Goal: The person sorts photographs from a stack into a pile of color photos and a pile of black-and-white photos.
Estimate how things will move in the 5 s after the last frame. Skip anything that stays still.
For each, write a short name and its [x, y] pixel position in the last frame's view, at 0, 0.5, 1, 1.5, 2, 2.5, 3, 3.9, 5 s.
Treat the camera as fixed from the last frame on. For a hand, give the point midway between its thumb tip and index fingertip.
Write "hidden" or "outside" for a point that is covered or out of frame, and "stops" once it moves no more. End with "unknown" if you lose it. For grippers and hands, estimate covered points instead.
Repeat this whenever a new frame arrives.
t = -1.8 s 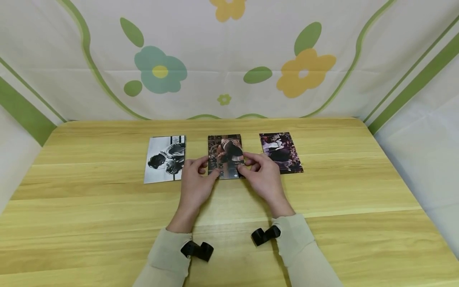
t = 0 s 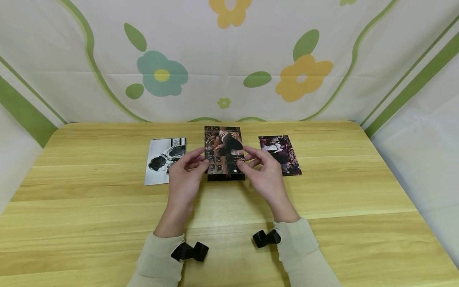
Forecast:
brown-toned color photo with lettering: [224, 150] [248, 148] [278, 149] [278, 155] stops
red-toned color photo of two seated people: [226, 178] [226, 178] [226, 178] [226, 178] [226, 178] [226, 178] [226, 178] [226, 178] [226, 159]
left hand: [205, 157] [235, 157] [269, 154] [269, 161] [269, 164] [269, 164] [268, 160] [214, 164] [214, 168]
right hand: [240, 156] [264, 150] [295, 148] [295, 154] [294, 156] [294, 156] [283, 151] [246, 159] [239, 164]

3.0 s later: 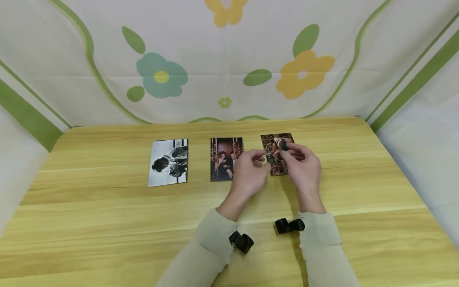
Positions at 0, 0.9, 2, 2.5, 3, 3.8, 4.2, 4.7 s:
left hand: [270, 159] [215, 164] [215, 168] [215, 167] [215, 166] [210, 163] [208, 160] [211, 158]
right hand: [285, 149] [248, 159] [241, 163] [241, 163] [241, 162] [241, 160] [242, 157] [245, 155]

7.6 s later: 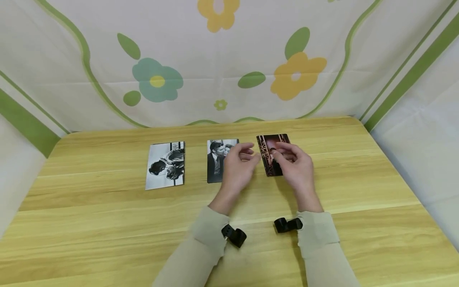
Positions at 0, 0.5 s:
left hand: [257, 150] [215, 157]
right hand: [276, 148] [256, 154]

